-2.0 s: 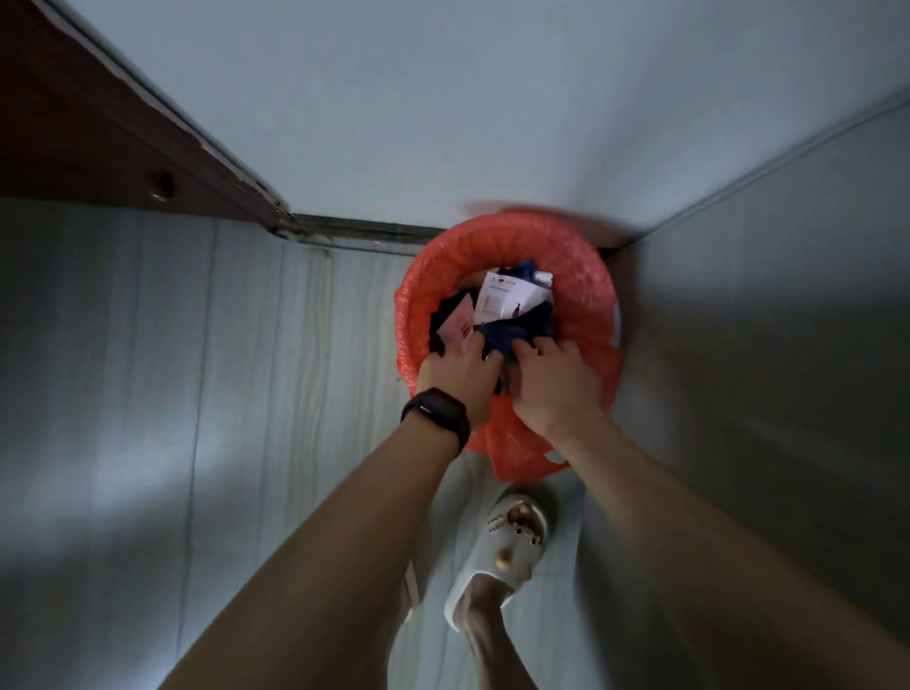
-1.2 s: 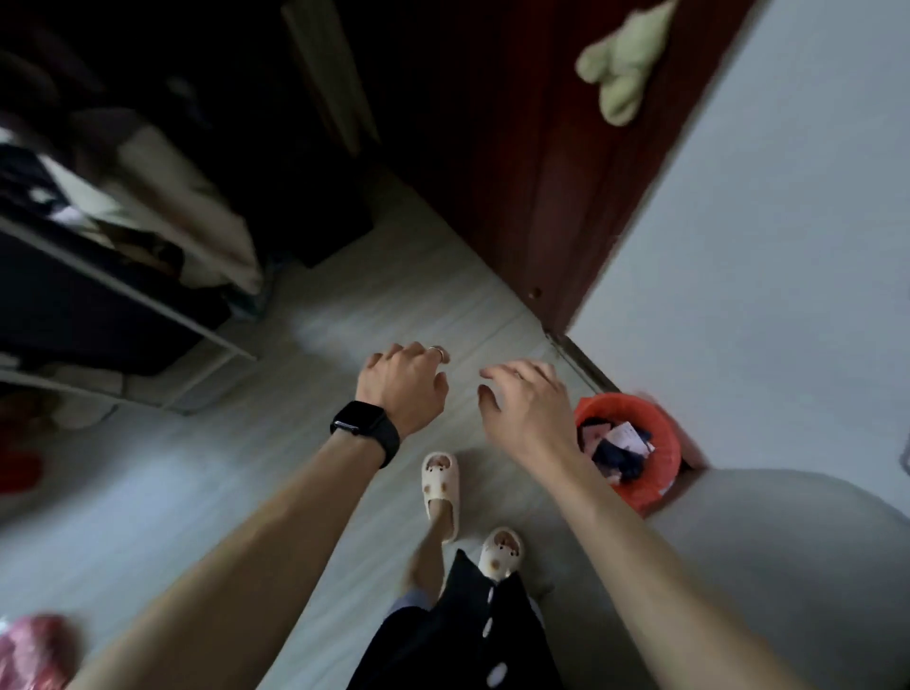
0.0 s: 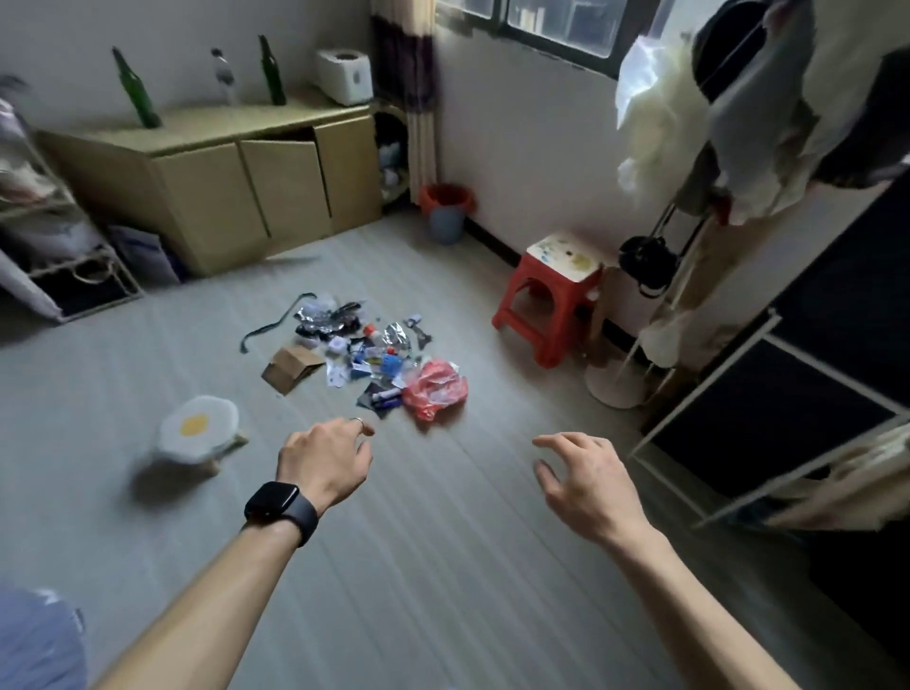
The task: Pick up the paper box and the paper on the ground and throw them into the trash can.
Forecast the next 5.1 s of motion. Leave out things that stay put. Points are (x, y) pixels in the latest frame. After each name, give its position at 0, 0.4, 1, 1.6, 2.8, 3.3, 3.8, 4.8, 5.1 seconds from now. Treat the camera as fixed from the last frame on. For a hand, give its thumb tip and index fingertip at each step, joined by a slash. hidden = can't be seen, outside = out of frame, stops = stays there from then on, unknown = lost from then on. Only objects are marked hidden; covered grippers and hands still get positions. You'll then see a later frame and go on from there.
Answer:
flattened brown cardboard box: (291, 367) (291, 367) (291, 367) (291, 367) (294, 365) (289, 359) (283, 295) (400, 231) (462, 288)
white paper tags: (337, 371) (337, 371) (337, 371) (337, 371) (334, 366) (327, 367) (325, 306) (405, 250) (458, 331)
left hand: (368, 436)/(371, 425) (260, 349)/(266, 345) (171, 284)/(178, 287) (205, 257)/(212, 258) (296, 358)/(283, 358) (290, 355)/(278, 356) (277, 296)/(270, 293) (378, 227)/(405, 222) (446, 272)/(474, 277)
right hand: (537, 462)/(533, 442) (397, 345)/(398, 335) (288, 267)/(293, 265) (283, 267)/(296, 272) (328, 369)/(345, 370) (325, 371)/(328, 373) (322, 312)/(322, 313) (391, 256)/(378, 260) (442, 335)/(427, 344)

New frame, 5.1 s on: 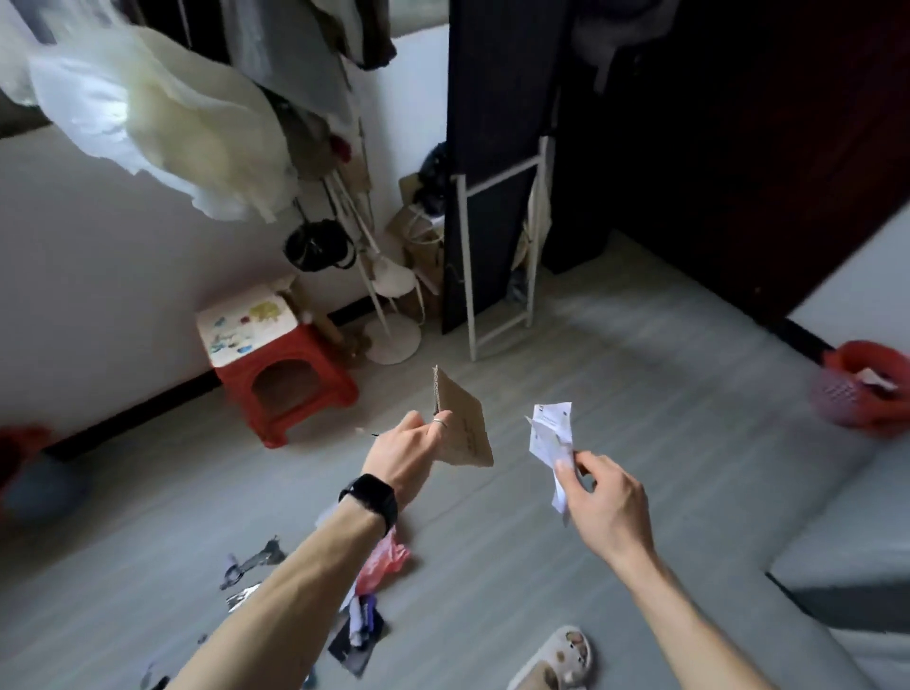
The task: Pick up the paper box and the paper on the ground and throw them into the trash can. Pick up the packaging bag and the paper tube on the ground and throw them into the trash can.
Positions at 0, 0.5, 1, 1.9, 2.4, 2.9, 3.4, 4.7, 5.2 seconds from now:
flattened brown cardboard box: (462, 423) (756, 321) (898, 228) outside outside (896, 368) (882, 362) hidden outside
white paper tags: (552, 437) (823, 327) outside outside (898, 376) (870, 393) (886, 399) hidden hidden
left hand: (424, 442)/(449, 401) (667, 340)/(685, 326) (871, 232)/(858, 232) outside (871, 360)/(879, 354) (871, 370)/(885, 363) (869, 356)/(863, 359) (906, 271)/(904, 271) (850, 223)/(829, 219)
right hand: (564, 458)/(574, 483) (824, 357)/(836, 375) outside outside (907, 374)/(901, 379) (869, 387)/(875, 394) (855, 387)/(865, 381) outside outside/(894, 199)

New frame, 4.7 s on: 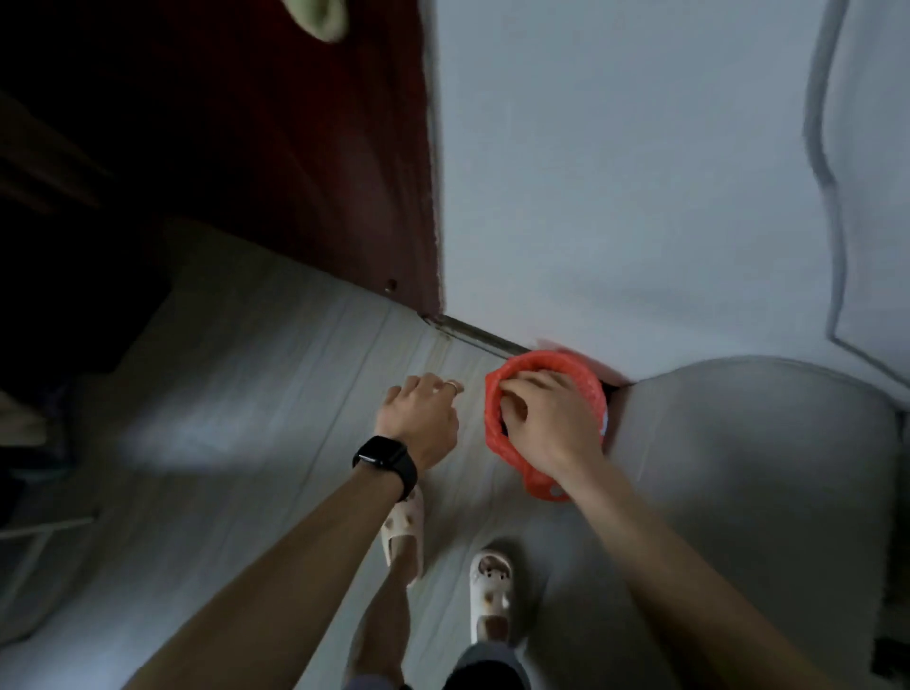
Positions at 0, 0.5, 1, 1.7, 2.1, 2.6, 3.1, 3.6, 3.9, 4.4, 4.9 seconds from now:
left hand: (453, 406)/(462, 381) outside unknown
right hand: (506, 402)/(502, 392) outside unknown

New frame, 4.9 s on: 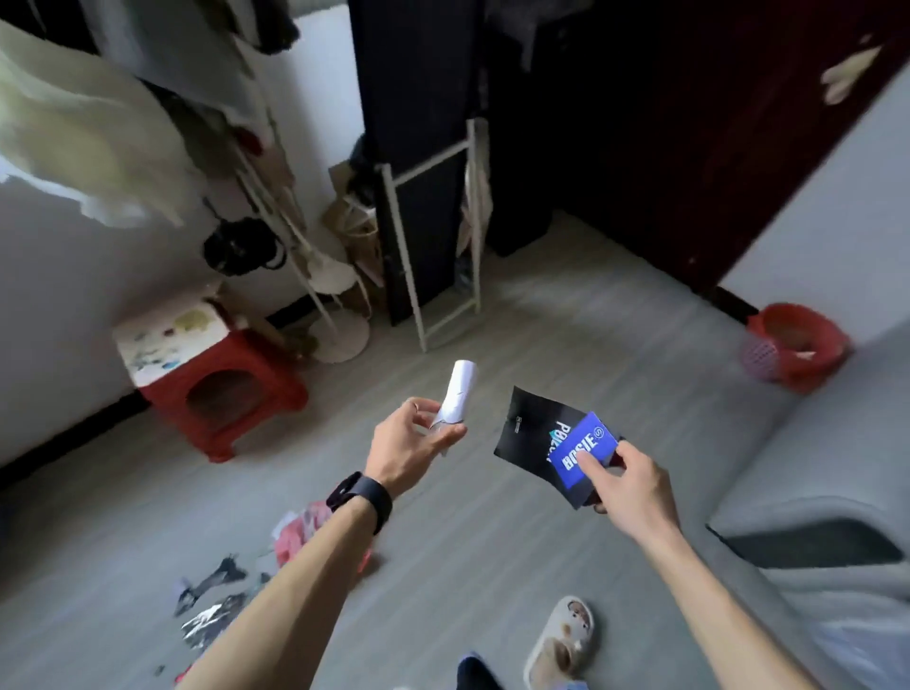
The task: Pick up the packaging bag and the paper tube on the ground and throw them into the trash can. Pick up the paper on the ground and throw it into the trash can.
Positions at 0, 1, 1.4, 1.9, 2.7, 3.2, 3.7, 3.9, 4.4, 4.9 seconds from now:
white paper tube: (456, 393) (769, 210) (839, 188) (851, 247) (790, 331) hidden hidden hidden hidden hidden
black packaging bag with blue label: (556, 444) (883, 279) outside (892, 295) (800, 342) hidden hidden hidden hidden hidden
left hand: (463, 425)/(441, 413) (768, 222)/(744, 217) (838, 197)/(816, 195) (861, 247)/(831, 256) (772, 326)/(765, 327) (827, 227)/(817, 233) (794, 151)/(780, 156) (755, 170)/(739, 175) (666, 385)/(647, 391) (486, 526)/(475, 530)
right hand: (580, 456)/(592, 471) (902, 289)/(905, 295) outside outside/(908, 300) (807, 355)/(809, 358) (857, 232)/(849, 236) (844, 142)/(830, 140) (799, 148)/(784, 149) (681, 281)/(660, 282) (512, 396)/(492, 396)

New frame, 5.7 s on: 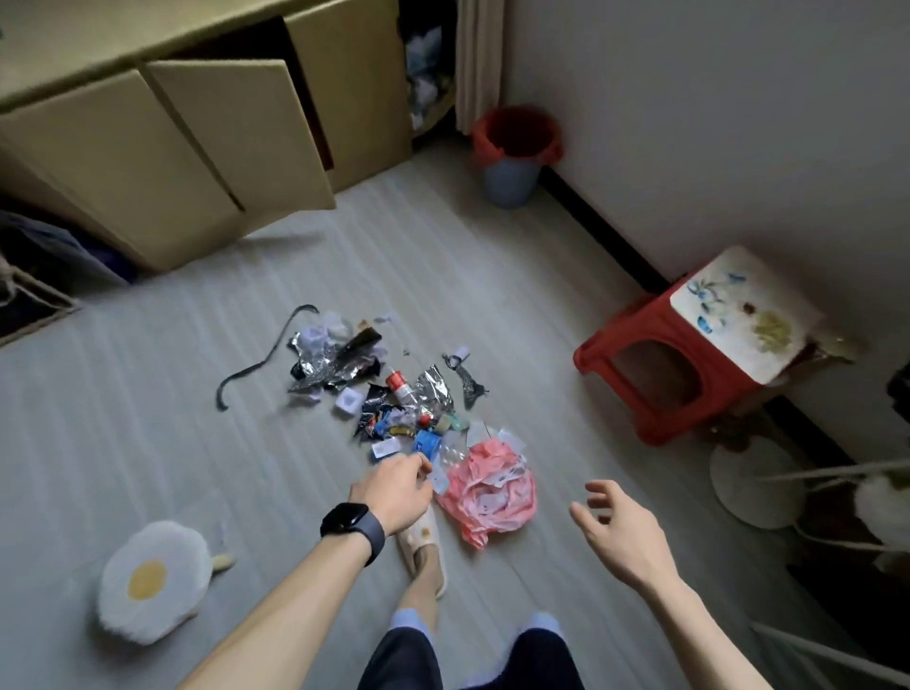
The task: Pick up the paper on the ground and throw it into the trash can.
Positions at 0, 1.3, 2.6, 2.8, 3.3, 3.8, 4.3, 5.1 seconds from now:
paper with green leaf print: (479, 432) (490, 437) (553, 365) (599, 401) outside hidden hidden hidden
torn white printed paper: (509, 441) (506, 450) (641, 381) (731, 480) outside hidden hidden hidden
left hand: (429, 475)/(431, 464) (478, 436)/(482, 442) (542, 370)/(539, 368) (587, 409)/(582, 408) outside unknown
right hand: (568, 504)/(581, 489) (510, 473)/(506, 461) (626, 411)/(639, 396) (694, 508)/(737, 489) outside unknown

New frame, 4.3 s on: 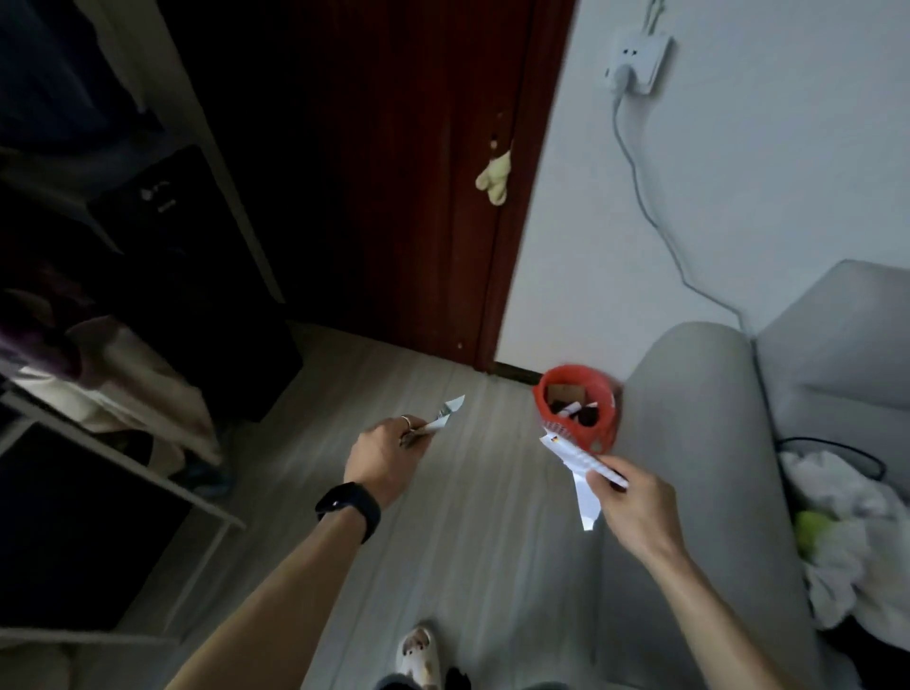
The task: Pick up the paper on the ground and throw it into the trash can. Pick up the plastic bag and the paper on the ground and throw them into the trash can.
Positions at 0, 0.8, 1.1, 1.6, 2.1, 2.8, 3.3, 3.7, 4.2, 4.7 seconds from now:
paper with green leaf print: (442, 417) (576, 344) (569, 375) (562, 402) (562, 402) (562, 402) hidden hidden hidden hidden
torn white printed paper: (580, 467) (635, 353) (608, 382) (585, 400) (587, 391) (587, 391) hidden hidden hidden hidden
left hand: (433, 432)/(431, 430) (581, 333)/(578, 339) (571, 367)/(568, 372) (557, 391)/(553, 393) (572, 299)/(570, 301) (436, 339)/(427, 338) outside outside unknown
right hand: (597, 477)/(584, 468) (643, 356)/(639, 353) (612, 384)/(611, 383) (588, 401)/(591, 398) (603, 304)/(597, 306) (496, 271)/(487, 274) outside outside unknown

